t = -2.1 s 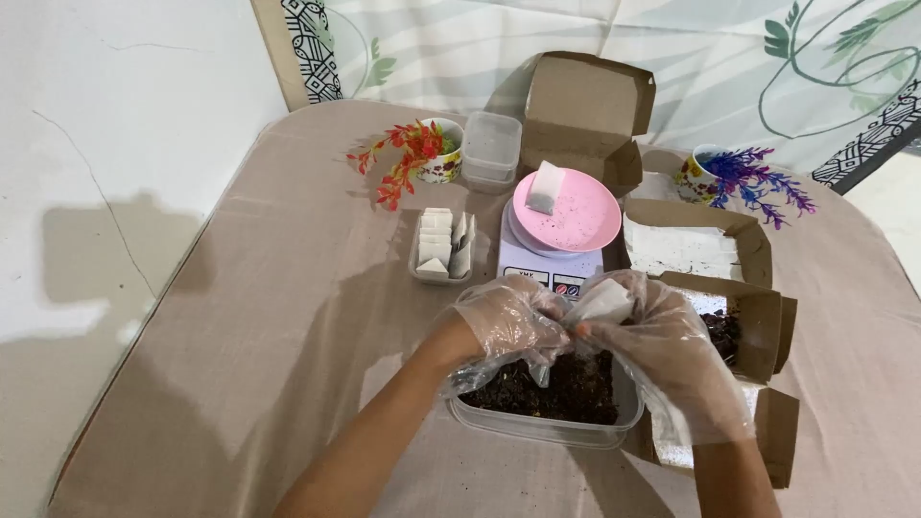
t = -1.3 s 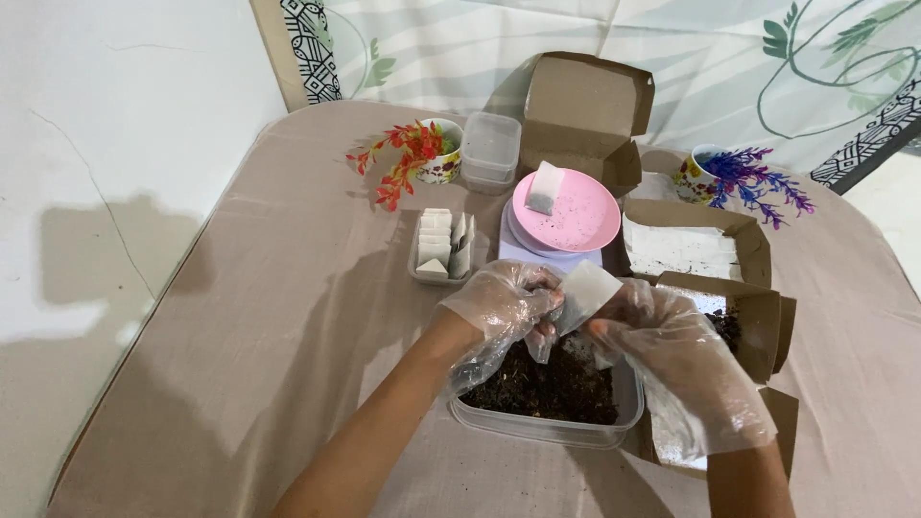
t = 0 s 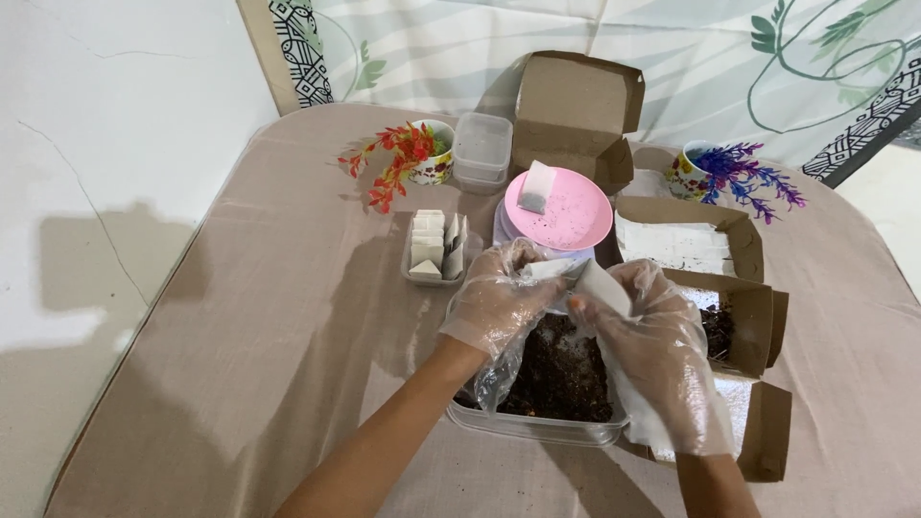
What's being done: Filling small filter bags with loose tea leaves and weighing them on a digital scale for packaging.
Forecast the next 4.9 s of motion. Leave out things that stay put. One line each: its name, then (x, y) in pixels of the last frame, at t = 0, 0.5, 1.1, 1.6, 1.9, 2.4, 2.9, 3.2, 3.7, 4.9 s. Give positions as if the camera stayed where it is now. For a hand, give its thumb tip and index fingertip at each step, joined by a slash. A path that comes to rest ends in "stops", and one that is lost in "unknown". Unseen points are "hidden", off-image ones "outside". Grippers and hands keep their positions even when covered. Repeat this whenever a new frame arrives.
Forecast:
white filter tea bag: (587, 278) (579, 267) (584, 272) (593, 271) (586, 272) (593, 273) (599, 274) (598, 270) (598, 282) (575, 324)
left hand: (576, 273)/(561, 266) (570, 265)/(552, 254) (553, 278)/(533, 256) (579, 275)/(575, 254) (557, 279)/(548, 252) (579, 285)/(580, 275) (579, 282)/(571, 273) (577, 282)/(571, 278) (591, 307)/(585, 291) (520, 239)/(528, 255)
right hand: (575, 298)/(596, 284) (597, 292)/(608, 256) (606, 270)/(597, 261) (566, 286)/(566, 278) (610, 295)/(596, 302) (601, 282)/(613, 282) (619, 286)/(622, 280) (613, 280)/(619, 281) (609, 276)/(605, 286) (581, 332)/(579, 347)

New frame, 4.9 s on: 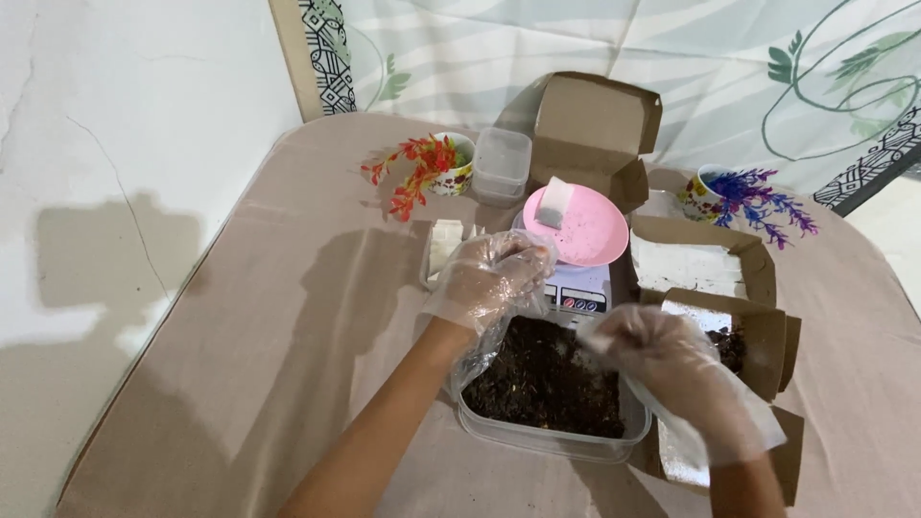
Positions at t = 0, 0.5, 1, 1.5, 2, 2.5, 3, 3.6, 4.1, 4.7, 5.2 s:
white filter tea bag: (594, 338) (596, 344) (607, 306) (604, 300) (614, 308) (609, 234) (581, 217) stops
white filter tea bag: (554, 203) (554, 203) (554, 203) (554, 203) (554, 203) (554, 203) (554, 203) (552, 207) (549, 187) (560, 267) (566, 272)
left hand: (547, 252)/(553, 268) (607, 363)/(614, 315) (599, 316)/(597, 297) (597, 297)/(590, 287) (615, 334)/(613, 305) (596, 352)/(593, 349) (590, 367)/(591, 357) (599, 380)/(597, 368) (602, 376)/(599, 368) (563, 293)/(559, 251) (576, 289)/(574, 267)
right hand: (600, 346)/(597, 361) (610, 342)/(601, 335) (612, 324)/(616, 307) (624, 309)/(624, 289) (631, 307)/(623, 296) (609, 231)/(616, 219) (628, 198)/(603, 197) (557, 187)/(557, 190) (566, 163)/(555, 174) (564, 264)/(566, 268) (583, 292)/(572, 280)

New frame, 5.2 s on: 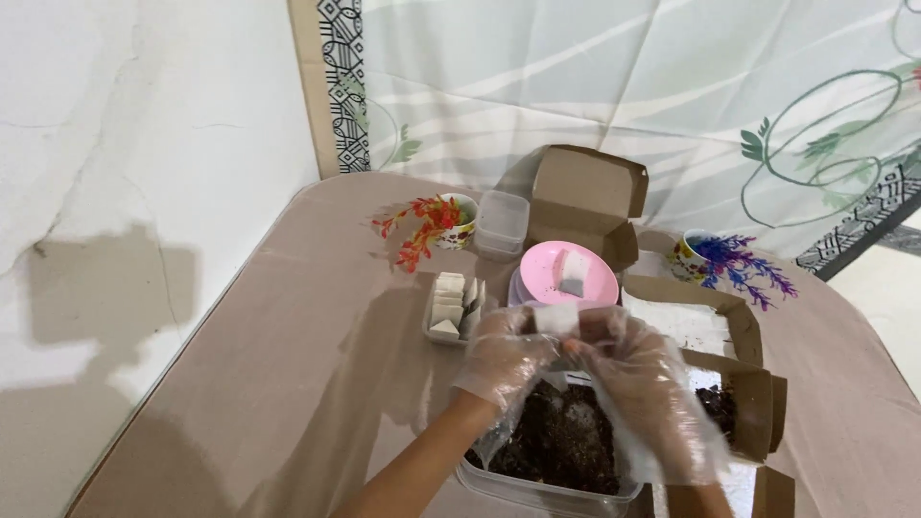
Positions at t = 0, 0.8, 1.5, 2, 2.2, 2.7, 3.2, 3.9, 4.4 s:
white filter tea bag: (555, 325) (563, 344) (578, 362) (582, 366) (578, 367) (582, 363) (584, 370) (575, 381) (582, 380)
left hand: (565, 342)/(564, 321) (567, 326)/(559, 322) (578, 337)/(566, 342) (583, 344)/(576, 336) (551, 315)/(572, 347) (576, 339)/(567, 331) (582, 344)/(582, 342) (576, 358)/(578, 345) (590, 357)/(584, 350)
right hand: (571, 345)/(562, 333) (572, 344)/(562, 337) (588, 350)/(585, 341) (595, 344)/(585, 345) (595, 355)/(588, 345) (594, 343)/(588, 345) (596, 346)/(590, 345) (591, 358)/(591, 353) (595, 357)/(593, 355)

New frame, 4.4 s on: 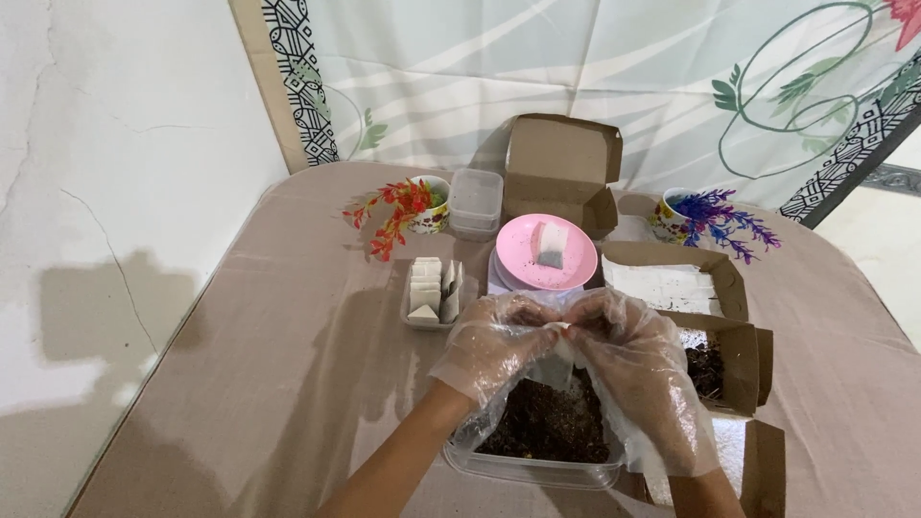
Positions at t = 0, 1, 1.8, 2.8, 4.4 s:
white filter tea bag: (554, 354) (555, 346) (554, 339) (483, 297) (440, 290)
left hand: (562, 330)/(558, 322) (545, 325)/(545, 316) (562, 329)/(548, 309) (486, 306)/(479, 304) (416, 300)/(417, 298)
right hand: (569, 329)/(565, 327) (573, 326)/(559, 337) (573, 330)/(563, 325) (487, 279)/(483, 282) (456, 283)/(457, 291)

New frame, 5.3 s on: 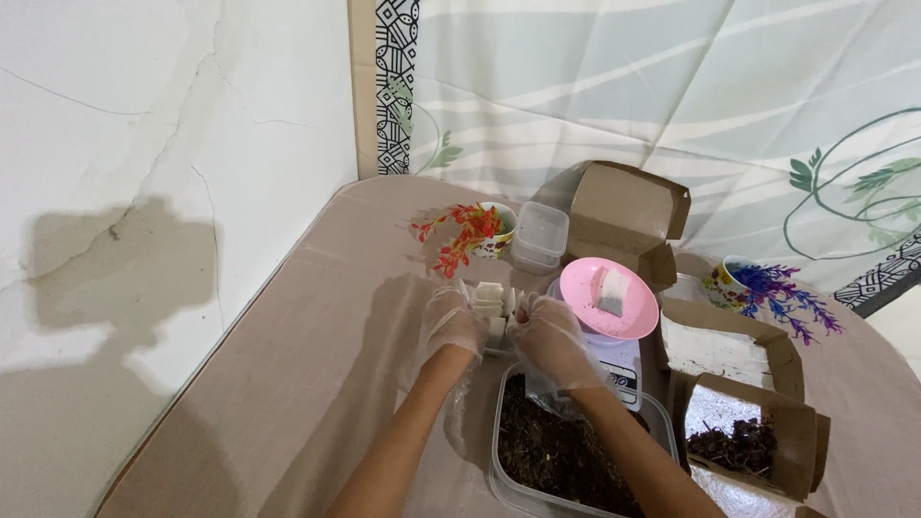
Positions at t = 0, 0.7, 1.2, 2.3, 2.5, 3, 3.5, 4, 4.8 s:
left hand: (473, 318)/(463, 309) (481, 321)/(467, 312) (483, 324)/(470, 316) (487, 314)/(470, 300) (484, 316)/(466, 301) (477, 317)/(466, 310) (502, 318)/(480, 312) (495, 324)/(483, 323) (489, 324)/(477, 308)
right hand: (512, 331)/(518, 329) (530, 305)/(521, 302) (523, 309)/(516, 322) (524, 321)/(522, 328) (502, 322)/(516, 320) (518, 326)/(527, 320) (520, 324)/(525, 318) (521, 323)/(524, 320) (496, 338)/(507, 333)

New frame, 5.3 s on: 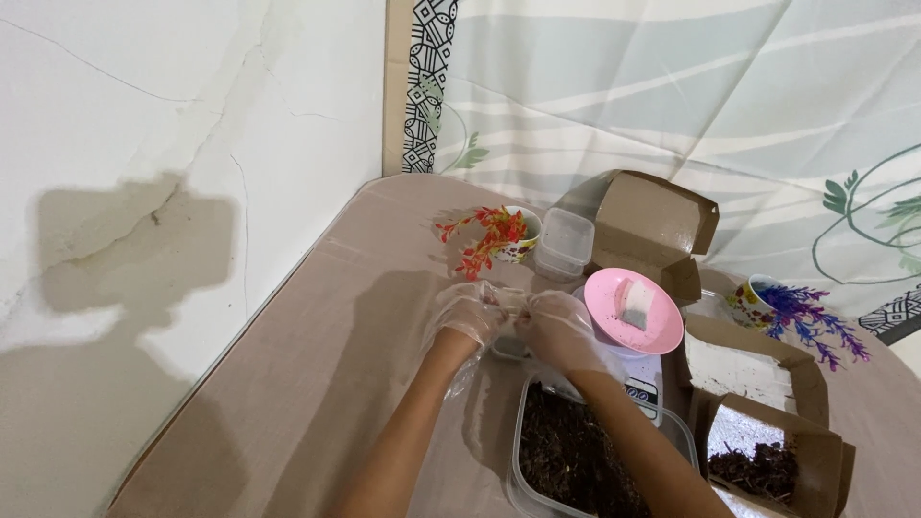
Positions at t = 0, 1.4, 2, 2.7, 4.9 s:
small empty clear plastic container: (566, 237) (566, 237) (566, 237) (572, 222) (628, 351)
left hand: (502, 324)/(497, 309) (496, 307)/(496, 312) (502, 313)/(495, 315) (503, 270)/(494, 271) (570, 311)/(613, 308)
right hand: (526, 318)/(536, 320) (518, 319)/(506, 297) (541, 271)/(529, 254) (579, 241)/(575, 248) (652, 347)/(693, 358)

